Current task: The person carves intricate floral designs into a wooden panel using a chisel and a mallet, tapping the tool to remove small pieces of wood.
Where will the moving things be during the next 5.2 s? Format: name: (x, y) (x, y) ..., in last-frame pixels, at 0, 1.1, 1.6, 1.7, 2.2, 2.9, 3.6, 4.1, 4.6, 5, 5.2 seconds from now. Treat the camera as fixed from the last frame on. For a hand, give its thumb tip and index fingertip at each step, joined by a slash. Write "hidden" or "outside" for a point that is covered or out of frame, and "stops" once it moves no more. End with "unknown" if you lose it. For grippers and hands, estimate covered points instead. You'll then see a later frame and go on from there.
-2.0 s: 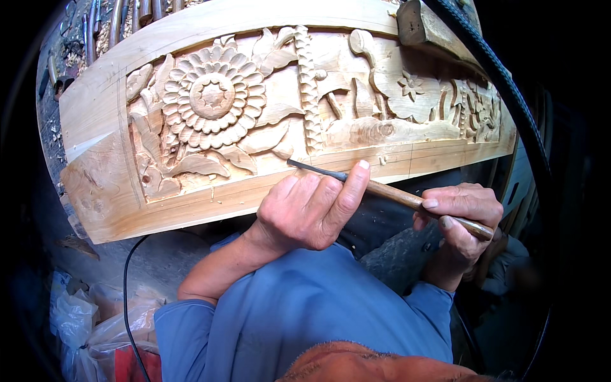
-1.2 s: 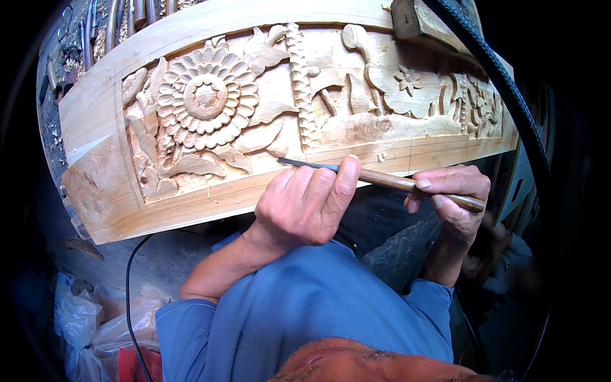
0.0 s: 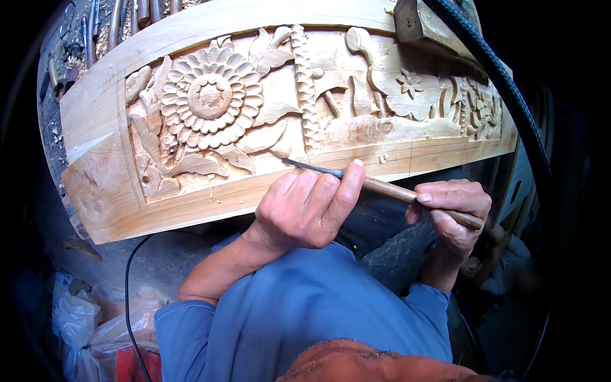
long wooden-handled chisel: (384, 188) (393, 184) (390, 180) (390, 179) (384, 173) (388, 177) (377, 172) (382, 176) (377, 179) (366, 171) (371, 174)
left hand: (339, 185)/(353, 160) (339, 185)/(358, 161) (339, 181)/(355, 157) (339, 182)/(354, 156) (335, 179)/(348, 153) (337, 181)/(365, 155) (332, 181)/(346, 154) (335, 182)/(355, 156) (337, 187)/(351, 161) (327, 180)/(342, 153) (330, 192)/(354, 167)
right hand: (432, 219)/(421, 196) (455, 210)/(432, 186) (449, 199)/(430, 182) (448, 195)/(429, 180) (441, 183)/(420, 170) (450, 187)/(428, 175) (437, 181)/(416, 168) (440, 187)/(419, 170) (438, 191)/(418, 174) (429, 180)/(406, 166) (435, 177)/(411, 166)

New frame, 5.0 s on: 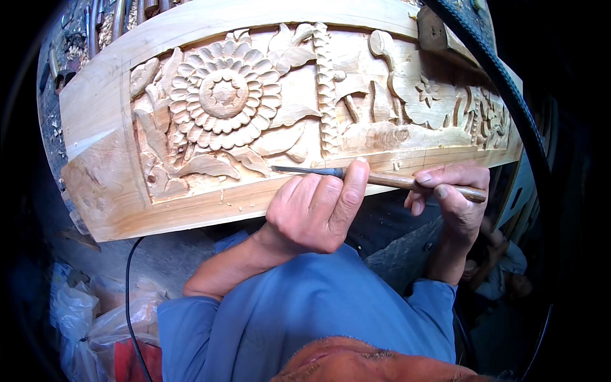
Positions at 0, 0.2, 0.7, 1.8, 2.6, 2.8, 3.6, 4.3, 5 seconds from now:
long wooden-handled chisel: (382, 179) (386, 182) (400, 181) (381, 175) (402, 165) (417, 147) (439, 91) (446, 94) (460, 74)
left hand: (340, 184)/(359, 159) (343, 197)/(370, 174) (348, 186)/(377, 160) (359, 222)/(375, 220) (349, 223)/(364, 220) (350, 223)/(364, 220) (350, 218)/(364, 213) (100, 145)/(63, 142) (114, 142)/(71, 140)
right hand: (443, 192)/(421, 176) (449, 190)/(426, 176) (459, 194)/(440, 178) (451, 189)/(423, 171) (473, 170)/(449, 164) (489, 162)/(463, 147) (512, 158)/(476, 117) (486, 135)/(473, 113) (481, 122)/(480, 91)

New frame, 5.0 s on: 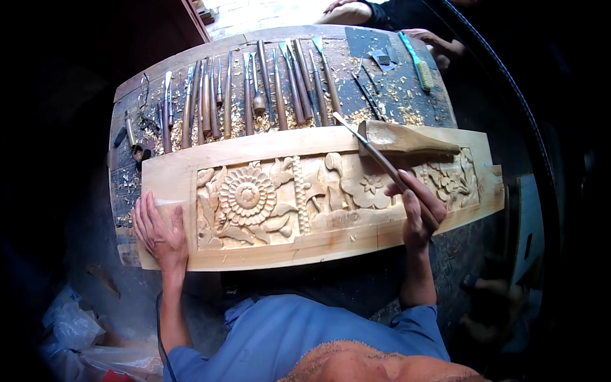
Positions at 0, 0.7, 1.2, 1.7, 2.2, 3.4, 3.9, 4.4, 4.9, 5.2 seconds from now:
long wooden-handled chisel: (386, 165) (155, 127) (137, 144) (345, 230) (325, 231) (322, 228) (327, 228) (324, 229) (268, 151) (235, 105)
left hand: (178, 208)/(148, 195) (41, 318)/(33, 302) (147, 256)/(136, 253) (323, 232)/(343, 204) (309, 220)/(320, 204) (308, 215)/(318, 201) (308, 216)/(325, 197) (304, 218)/(320, 199) (292, 175)/(296, 165) (281, 152)/(283, 146)
right hand: (409, 192)/(404, 170) (146, 129)/(154, 122) (134, 137)/(144, 131) (352, 259)/(353, 231) (334, 270)/(336, 238) (329, 251)/(326, 233) (333, 260)/(331, 246) (331, 254)/(331, 240) (332, 203)/(341, 163) (380, 145)/(399, 113)

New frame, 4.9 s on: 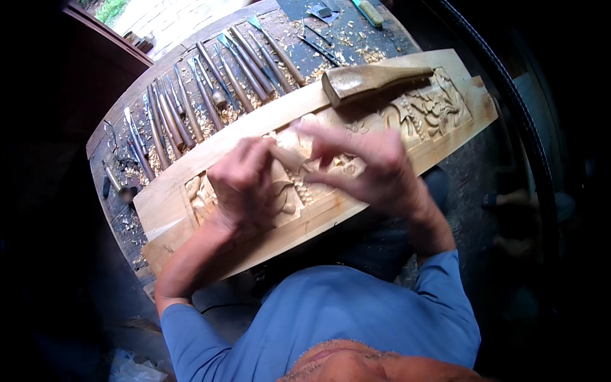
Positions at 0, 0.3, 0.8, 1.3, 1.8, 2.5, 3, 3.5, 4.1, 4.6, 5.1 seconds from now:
long wooden-handled chisel: (237, 138) (190, 109) (197, 110) (198, 108) (248, 87) (255, 83) (188, 119) (200, 116) (246, 84) (256, 83) (187, 98)
wooden mallet: (368, 82) (369, 82) (369, 81) (449, 65) hidden hidden (379, 56) (361, 70) hidden hidden (411, 79)
left hand: (271, 153)/(271, 141) (252, 135)/(252, 128) (256, 137)/(257, 131) (260, 138)/(259, 130) (272, 139)/(267, 136) (270, 138)/(266, 133) (250, 138)/(239, 122) (257, 141)/(248, 127) (269, 134)/(262, 127) (269, 135)/(264, 131) (244, 124)/(237, 115)
right hand: (318, 164)/(310, 120) (349, 92)/(355, 54) (357, 90)/(364, 57) (442, 72)/(459, 49) (365, 48)/(380, 2) (271, 43)/outside (338, 93)/(332, 36) (312, 111)/(298, 57) (291, 45)/outside outside (396, 80)/(403, 48)

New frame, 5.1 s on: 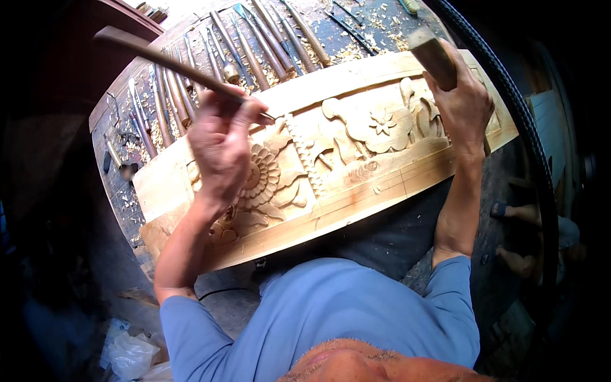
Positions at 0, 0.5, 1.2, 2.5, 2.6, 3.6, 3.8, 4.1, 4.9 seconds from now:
long wooden-handled chisel: (189, 73) (172, 103) (347, 134) (325, 204) (326, 203) (332, 178) (341, 202) (335, 199) (326, 195)
wooden mallet: (443, 73) (443, 75) (438, 90) stops
left hand: (254, 104)/(246, 93) (222, 117)/(206, 105) (265, 136)/(266, 119) (295, 175)/(296, 152) (295, 175)/(296, 153) (301, 173)/(309, 148) (308, 180)/(319, 154) (300, 174)/(306, 148) (300, 174)/(301, 149)
right hand: (426, 71)/(438, 38) (423, 80)/(440, 55) (337, 163)/(338, 100) (318, 197)/(318, 176) (322, 196)/(318, 177) (332, 191)/(321, 175) (335, 191)/(325, 176) (329, 190)/(319, 176) (323, 191)/(312, 177)

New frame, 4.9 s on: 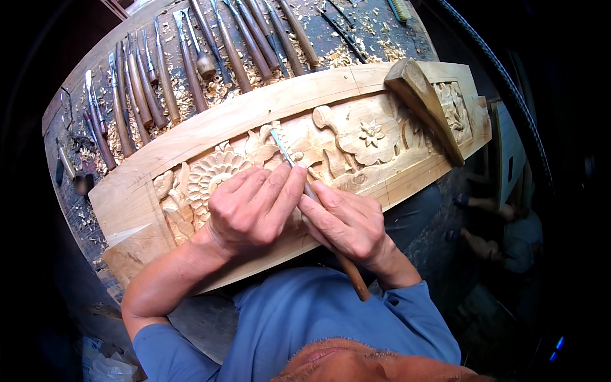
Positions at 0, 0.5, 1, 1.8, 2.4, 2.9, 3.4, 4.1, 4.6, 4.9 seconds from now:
long wooden-handled chisel: (320, 214) (331, 215) (346, 209) (332, 199) (415, 126) (445, 132) (293, 45) (268, 61) stops
left hand: (291, 191)/(295, 165) (287, 189)/(298, 161) (301, 203)/(319, 177) (293, 193)/(305, 166) (309, 234)/(316, 220) (300, 207)/(301, 196) (234, 74)/(242, 67) (257, 95)/(257, 88) (255, 98)/(256, 89) (251, 94)/(254, 87)
right hand: (312, 207)/(305, 194) (316, 200)/(307, 188) (345, 196)/(334, 185) (329, 201)/(318, 189) (438, 151)/(415, 117) (490, 117)/(453, 108) outside outside/(249, 21) outside/(259, 24) outside/(266, 20)

